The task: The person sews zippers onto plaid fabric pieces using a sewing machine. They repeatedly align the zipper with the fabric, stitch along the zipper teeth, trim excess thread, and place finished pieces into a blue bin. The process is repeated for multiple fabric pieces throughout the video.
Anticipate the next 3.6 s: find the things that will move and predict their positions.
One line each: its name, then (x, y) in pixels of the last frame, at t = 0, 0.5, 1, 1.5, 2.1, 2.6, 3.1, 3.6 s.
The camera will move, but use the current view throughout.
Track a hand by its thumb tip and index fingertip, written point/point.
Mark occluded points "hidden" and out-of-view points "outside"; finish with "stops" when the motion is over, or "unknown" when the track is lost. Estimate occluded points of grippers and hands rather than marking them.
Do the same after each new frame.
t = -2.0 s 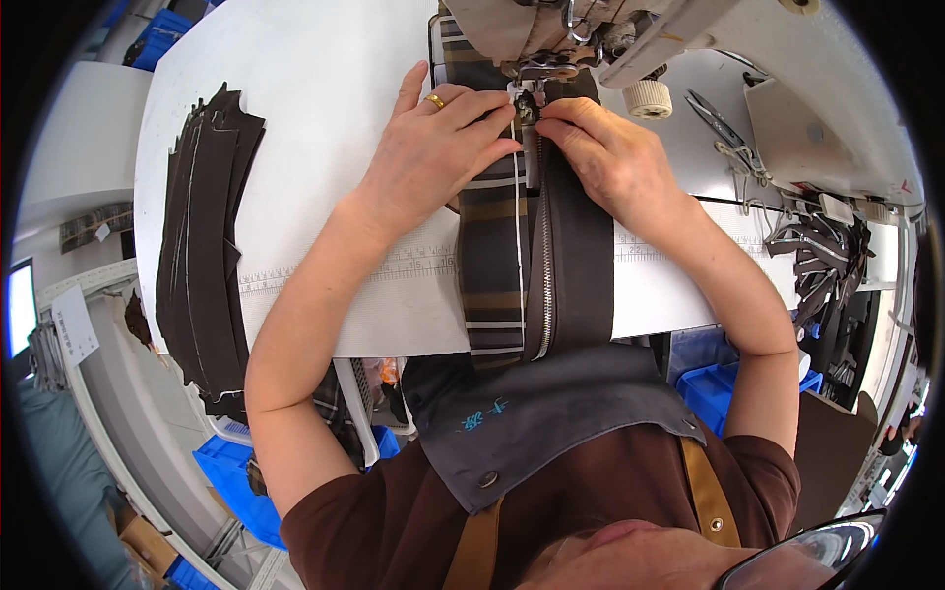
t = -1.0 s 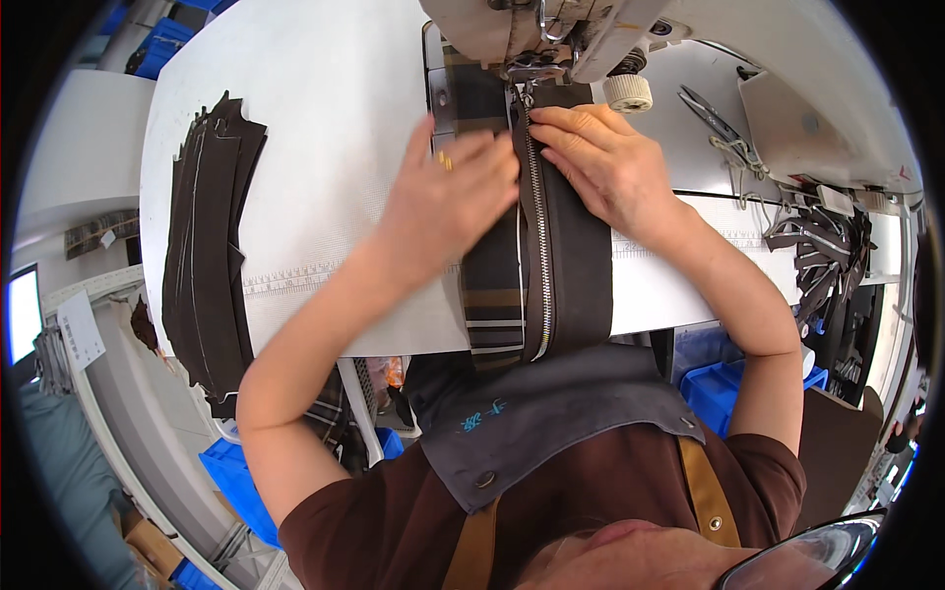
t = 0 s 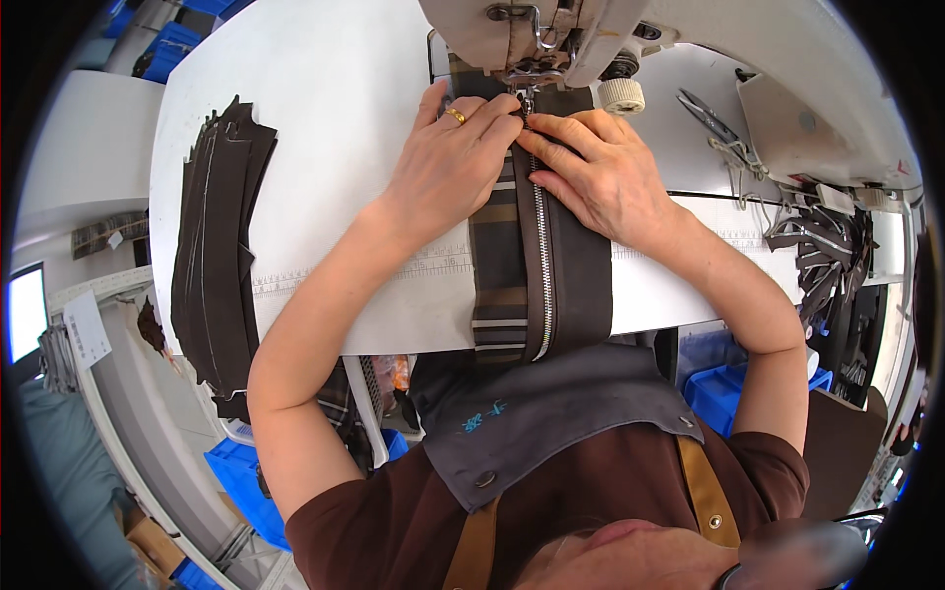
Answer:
dark brown fabric strip: (222, 251) (222, 251) (223, 270) (428, 335) (458, 288) (468, 251) (457, 248) (460, 247)
left hand: (493, 140)/(509, 122) (288, 218)/(265, 187) (240, 213)/(229, 204) (408, 364)/(426, 321) (450, 235)/(479, 194) (476, 152)/(506, 124) (471, 150)/(508, 115) (473, 153)/(513, 121)
right hand: (537, 176)/(525, 135) (555, 168)/(534, 130) unknown

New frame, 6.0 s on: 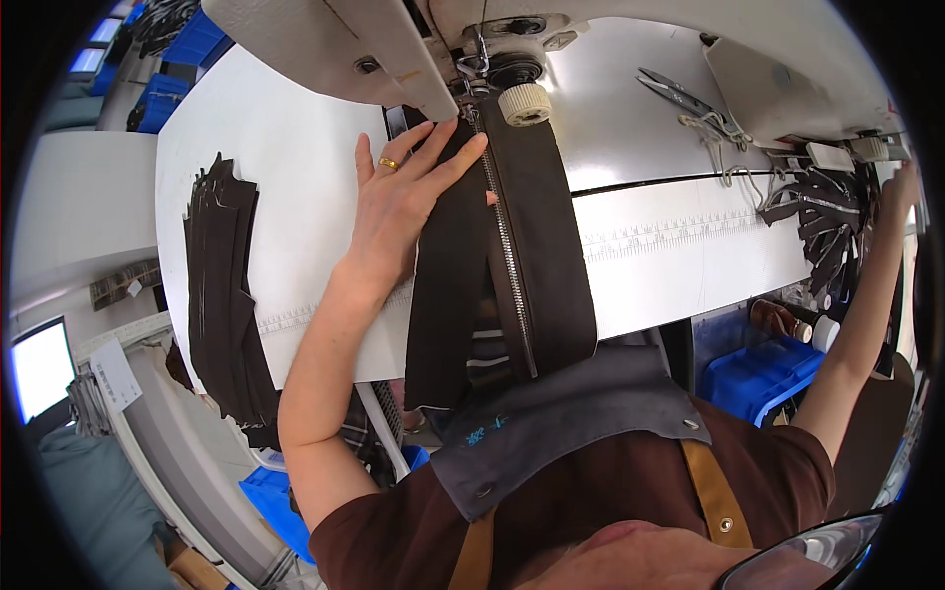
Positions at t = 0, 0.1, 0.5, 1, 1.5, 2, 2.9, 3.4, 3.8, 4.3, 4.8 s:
dark brown fabric strip: (449, 258) (448, 259) (453, 260) (457, 258) (457, 261) (459, 261) (462, 262) (469, 265) (468, 265) (462, 252) (464, 254)
left hand: (473, 199)/(481, 137) (471, 200)/(477, 139) (479, 197)/(485, 137) (478, 195)/(486, 138) (486, 195)/(486, 135) (466, 191)/(486, 135) (449, 190)/(482, 156) (447, 194)/(487, 154) (461, 199)/(484, 149) (433, 173)/(483, 133) (485, 355)/(500, 319)

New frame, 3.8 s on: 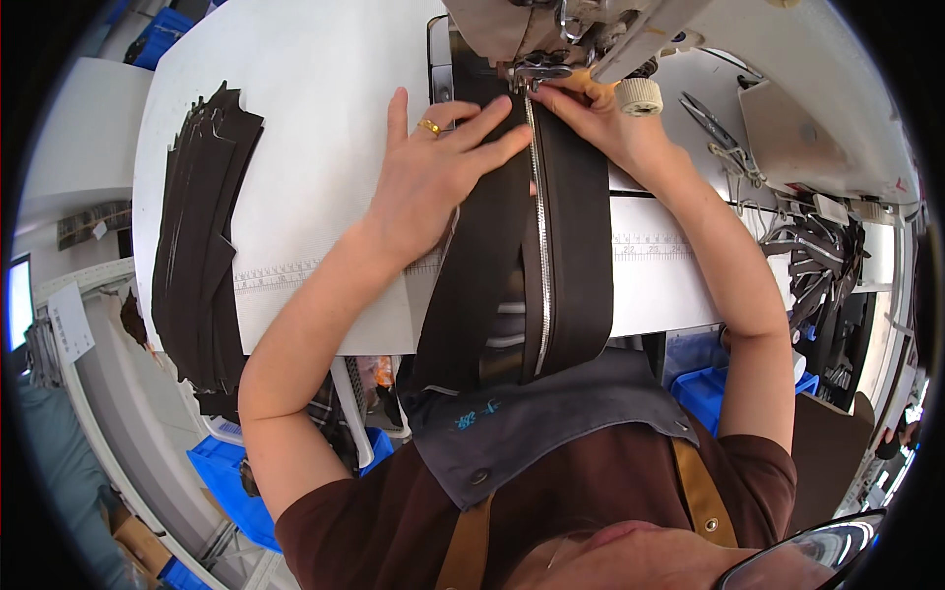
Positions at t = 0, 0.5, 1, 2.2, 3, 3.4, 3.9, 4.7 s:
plaid fabric panel with metal zipper: (540, 209) (538, 201) (540, 205) (542, 229) (538, 206) (539, 210) (538, 201) (534, 151)
dark brown fabric strip: (481, 243) (477, 229) (479, 232) (483, 251) (497, 237) (499, 225) (499, 213) (493, 150)
left hand: (486, 174)/(522, 129) (461, 142)/(523, 113) (483, 340)/(507, 304) (476, 336)/(503, 305) (475, 230)/(509, 199) (498, 173)/(512, 138) (499, 167)/(510, 125) (513, 182)/(513, 130)
right hand: (533, 100)/(537, 88) (593, 115)/(546, 78) (607, 355)/(574, 295) (565, 323)/(543, 293) (568, 338)/(538, 305) (564, 342)/(538, 311) (566, 321)/(538, 282) (572, 255)/(536, 229)

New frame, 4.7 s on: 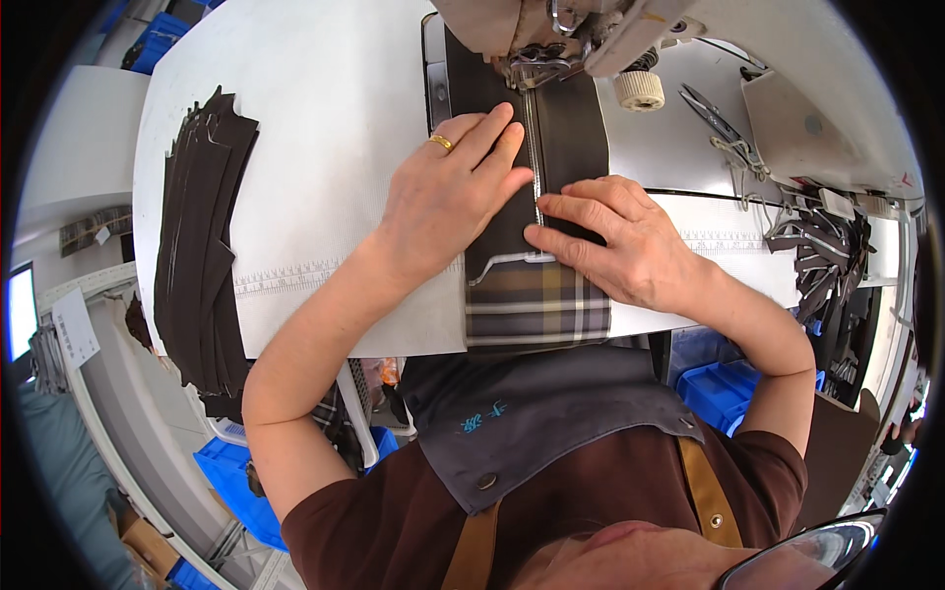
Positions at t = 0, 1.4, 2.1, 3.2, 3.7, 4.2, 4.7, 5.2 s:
plaid fabric panel with metal zipper: (534, 147) (528, 126) (522, 133) (510, 128) (518, 130) (518, 128) (522, 128) (520, 109)
dark brown fabric strip: (492, 147) (478, 63) (473, 63) hidden hidden hidden (478, 69) hidden
left hand: (513, 180)/(512, 127) (503, 118)/(506, 100) (492, 99)/(495, 93) (498, 93)/(502, 84) (503, 92)/(501, 91) (500, 97)/(497, 91) (478, 124)/(507, 112) (477, 102)/(502, 92)
right hand: (574, 254)/(537, 228) (548, 116)/(537, 96) (568, 144)/(561, 142) (501, 174)/(501, 151) (542, 180)/(527, 161) (535, 186)/(523, 161) (570, 138)/(530, 111) (567, 122)/(527, 93)

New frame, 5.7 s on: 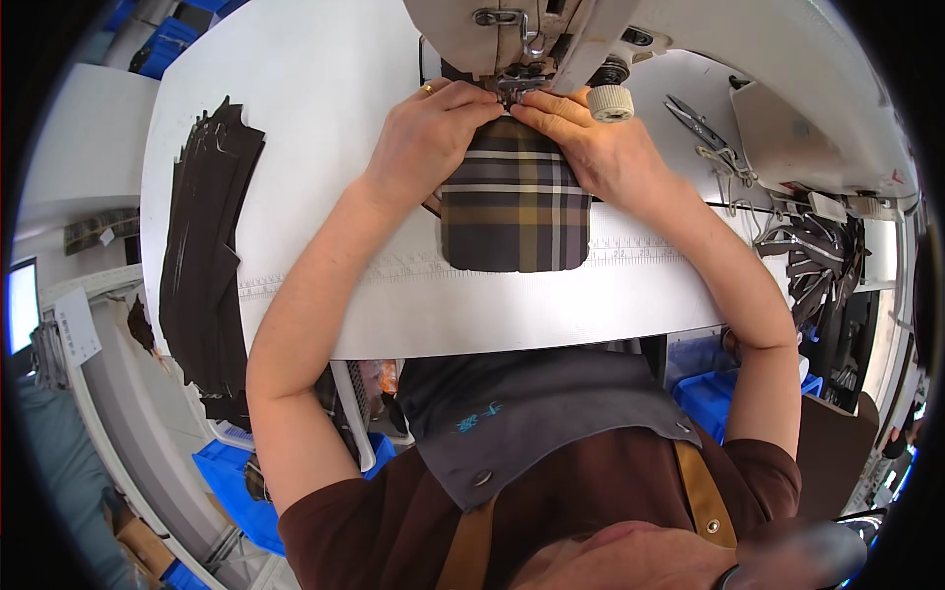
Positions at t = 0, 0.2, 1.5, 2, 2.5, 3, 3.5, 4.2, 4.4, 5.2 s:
plaid fabric panel with metal zipper: (512, 118) (512, 119) (509, 125) (510, 124) (510, 127) (516, 119) (418, 233) (407, 239) (405, 247) (257, 527)
dark brown fabric strip: hidden hidden hidden hidden hidden hidden (364, 212) (363, 243) (372, 271) (248, 537)
metal thread snips: (694, 125) (694, 125) (694, 125) (694, 125) (694, 125) (701, 120) (720, 139) (527, 212) (608, 154) hidden
left hand: (471, 117)/(495, 107) (472, 120)/(496, 109) (463, 116)/(487, 105) (464, 114)/(488, 103) (465, 119)/(486, 112) (461, 108)/(467, 97) (442, 312)/(444, 303) (440, 342)/(451, 332) (295, 279)/(305, 235) (204, 525)/(195, 508)

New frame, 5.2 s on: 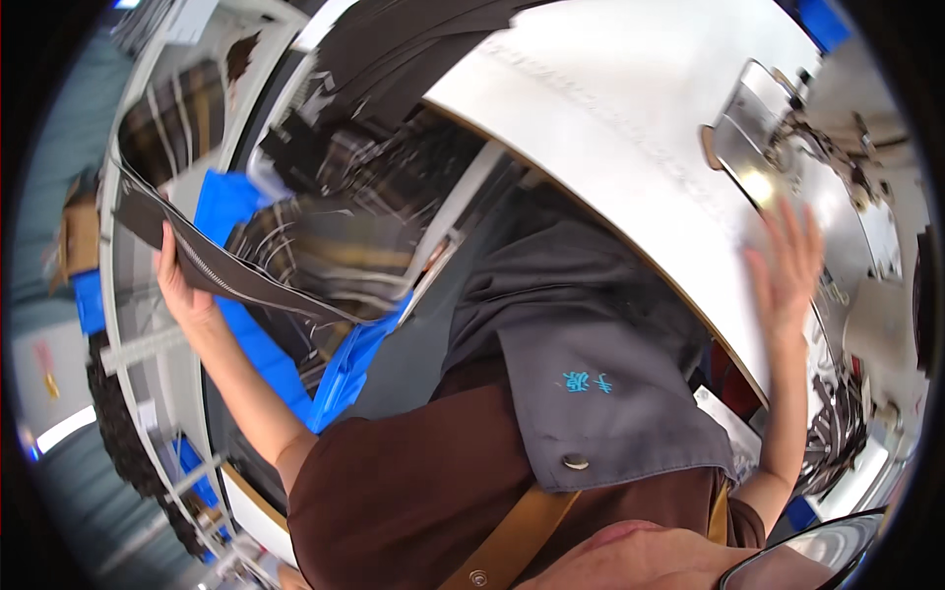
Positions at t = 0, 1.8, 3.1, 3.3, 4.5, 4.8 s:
plaid fabric panel with open slot: hidden (722, 175) (716, 204) (712, 205) (701, 232) (697, 197)
right hand: (757, 251)/(771, 211) (735, 218)/(729, 186) (779, 202)/(783, 170) (790, 200)/(792, 173) (762, 226)/(790, 200) (818, 426)/(827, 411)

